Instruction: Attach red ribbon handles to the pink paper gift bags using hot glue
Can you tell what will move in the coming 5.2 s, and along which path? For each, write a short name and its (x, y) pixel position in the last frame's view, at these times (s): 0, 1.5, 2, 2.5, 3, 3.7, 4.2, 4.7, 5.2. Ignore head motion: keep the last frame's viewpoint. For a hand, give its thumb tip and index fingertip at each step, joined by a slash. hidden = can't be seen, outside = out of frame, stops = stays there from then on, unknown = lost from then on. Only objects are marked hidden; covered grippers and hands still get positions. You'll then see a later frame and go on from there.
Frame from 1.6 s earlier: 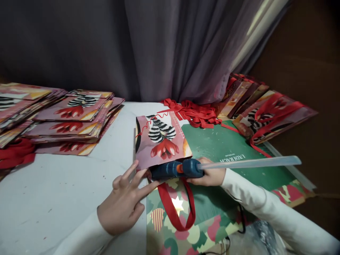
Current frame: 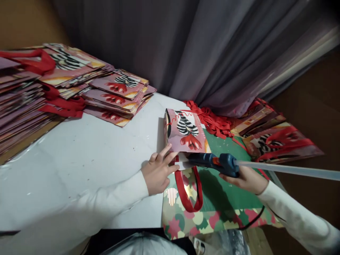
blue hot glue gun: (218, 163) (219, 161) (209, 165) (215, 167) (221, 169) (213, 163) (217, 167) (221, 172) (220, 169)
left hand: (167, 178)/(179, 168) (172, 182)/(178, 171) (174, 183)/(182, 170) (174, 184)/(180, 172) (172, 183)/(179, 171) (171, 183)/(179, 171) stops
right hand: (221, 175)/(224, 173) (226, 170)/(232, 172) (224, 168)/(223, 168) unknown

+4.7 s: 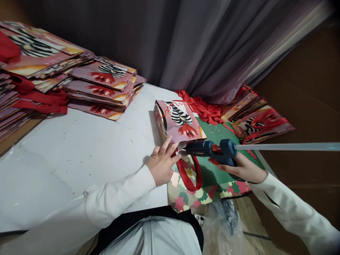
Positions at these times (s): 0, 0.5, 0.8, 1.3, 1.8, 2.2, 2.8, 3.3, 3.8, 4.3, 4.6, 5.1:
blue hot glue gun: (217, 151) (214, 149) (225, 149) (217, 152) (235, 154) (262, 155) (231, 146) stops
left hand: (171, 170)/(180, 157) (170, 169)/(180, 157) (170, 169)/(180, 157) (170, 169)/(181, 157) (170, 170)/(180, 158) (166, 166)/(180, 156) (174, 152)/(181, 147) (173, 144)/(170, 132) (179, 160)/(184, 154) (180, 157)/(180, 145) (180, 154)/(181, 142) (180, 152)/(183, 140)
right hand: (217, 166)/(212, 156) (218, 164)/(214, 161) (228, 166)/(224, 162) (220, 166)/(214, 162) (233, 167)/(236, 167) (262, 164)/(248, 159) (232, 148)/(235, 154) (193, 145)/(195, 141) (192, 143)/(194, 144) (189, 156)/(184, 149) (186, 151)/(181, 142) (188, 153)/(183, 146)

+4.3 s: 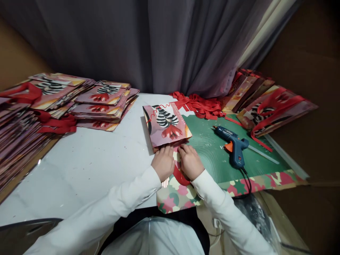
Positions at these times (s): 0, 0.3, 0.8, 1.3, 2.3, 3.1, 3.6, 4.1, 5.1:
left hand: (172, 158)/(173, 146) (172, 155)/(173, 143) (172, 153)/(175, 141) (172, 153)/(173, 140) (156, 152)/(159, 150) (158, 142)/(162, 141) (159, 144)/(166, 139) (163, 144)/(166, 141) (149, 143)/(155, 143)
right hand: (182, 156)/(177, 150) (178, 151)/(172, 143) (181, 153)/(177, 146) (175, 148)/(173, 138) (187, 145)/(183, 145) (180, 140)/(175, 138) (179, 142)/(174, 137) (173, 144)/(170, 141) (185, 142)/(178, 140)

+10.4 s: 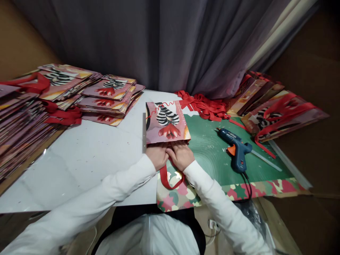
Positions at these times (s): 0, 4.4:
right hand: (167, 149)/(170, 144) (171, 133)/(171, 130)

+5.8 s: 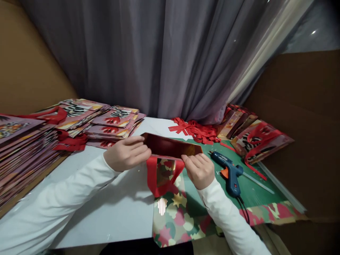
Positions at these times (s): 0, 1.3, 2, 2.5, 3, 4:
pink paper gift bag: (170, 147) (158, 146) (157, 144) (159, 141) (160, 138) (162, 138)
red ribbon: hidden (198, 130) (182, 160) (175, 166) (170, 168) (169, 169)
left hand: (149, 154)/(154, 153) (151, 142)/(156, 136) (164, 170)/(168, 160) unknown
right hand: (185, 158)/(181, 157) (196, 125)/(198, 125) (183, 156)/(185, 158) (164, 165)/(168, 167) (162, 160)/(166, 163) (163, 160)/(165, 163)

